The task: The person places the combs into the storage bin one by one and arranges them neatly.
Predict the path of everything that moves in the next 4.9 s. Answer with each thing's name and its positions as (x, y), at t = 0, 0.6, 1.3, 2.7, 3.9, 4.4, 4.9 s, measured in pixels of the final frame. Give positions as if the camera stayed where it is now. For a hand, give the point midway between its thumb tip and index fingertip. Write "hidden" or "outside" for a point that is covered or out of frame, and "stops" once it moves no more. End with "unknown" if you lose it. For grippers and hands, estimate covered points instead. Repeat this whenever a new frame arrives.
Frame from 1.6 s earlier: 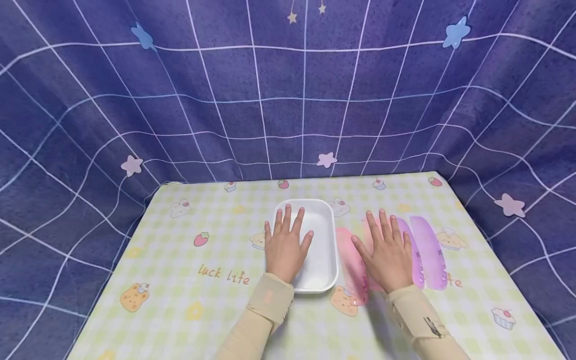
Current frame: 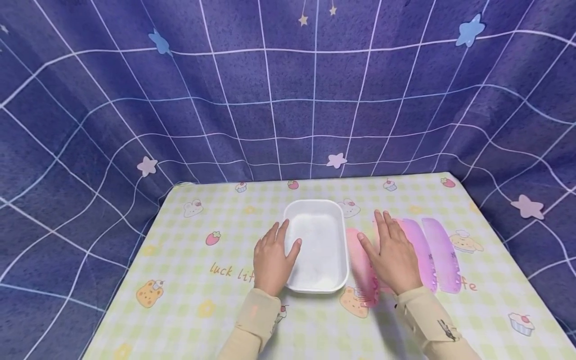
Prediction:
left hand: (288, 230) (286, 239) (284, 249) (285, 262) stops
right hand: (364, 223) (366, 223) (367, 230) (364, 237) (359, 251) (357, 253) (355, 254)

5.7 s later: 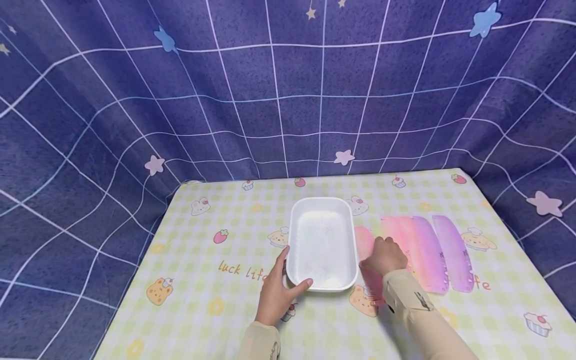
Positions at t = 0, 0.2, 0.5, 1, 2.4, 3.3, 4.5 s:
pink comb: (371, 265) (370, 266) (370, 266) (370, 267) (371, 268) (369, 268) (376, 250)
right hand: (364, 258) (363, 257) (363, 256) (362, 256) (364, 255) (363, 256) (368, 236)

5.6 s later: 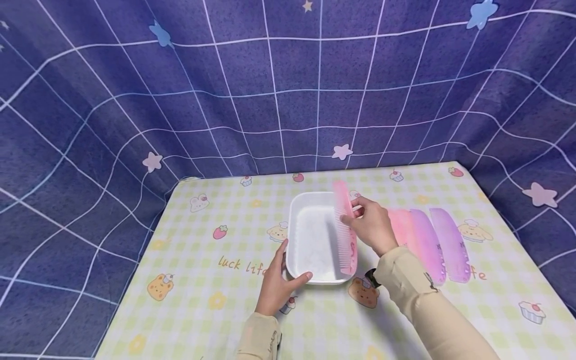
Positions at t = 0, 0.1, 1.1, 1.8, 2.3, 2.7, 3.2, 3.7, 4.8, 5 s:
pink comb: (346, 228) (342, 227) (320, 226) (314, 228) (310, 232) (307, 235) (305, 238) (305, 241) (312, 242) (312, 242)
right hand: (340, 213) (337, 212) (317, 212) (310, 214) (305, 219) (303, 224) (303, 228) (306, 226) (314, 215) (322, 211)

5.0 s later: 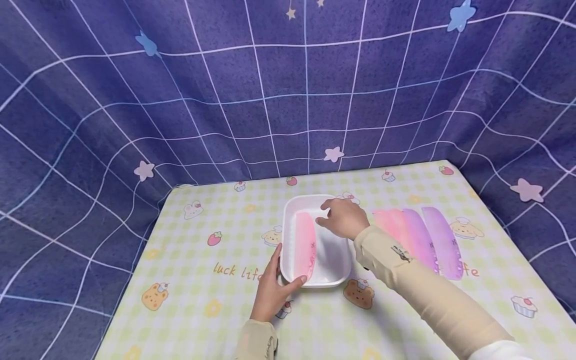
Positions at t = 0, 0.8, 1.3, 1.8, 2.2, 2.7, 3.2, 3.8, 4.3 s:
right hand: (314, 214) (353, 211) (372, 215) (383, 225) (387, 230) (386, 234) (386, 239) (387, 234) (385, 234)

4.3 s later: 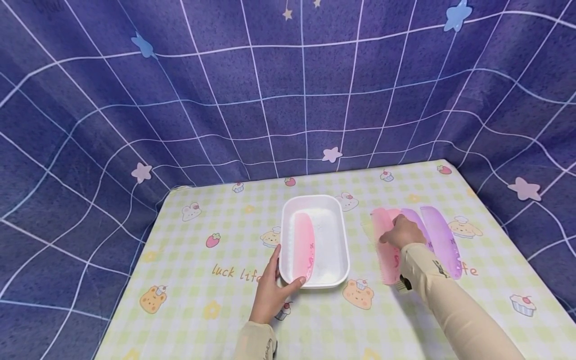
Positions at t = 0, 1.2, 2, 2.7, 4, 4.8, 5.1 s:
pink comb: (386, 246) (384, 247) (382, 241) (375, 231) (346, 224) (331, 238) (325, 239)
right hand: (383, 234) (379, 236) (377, 231) (369, 219) (341, 211) (324, 223) (321, 228)

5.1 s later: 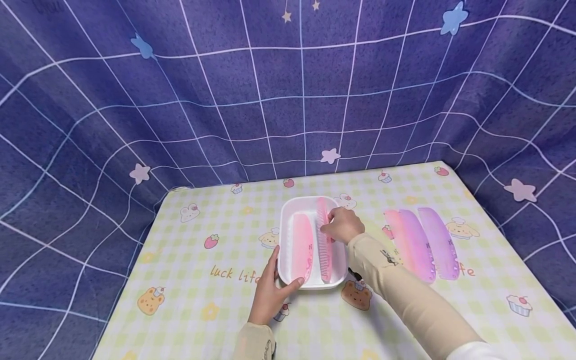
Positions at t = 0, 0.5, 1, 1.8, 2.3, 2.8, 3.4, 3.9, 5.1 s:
right hand: (320, 228) (320, 229) (320, 230) (317, 231) (319, 231) (325, 224) (336, 220) (342, 220) (355, 220)

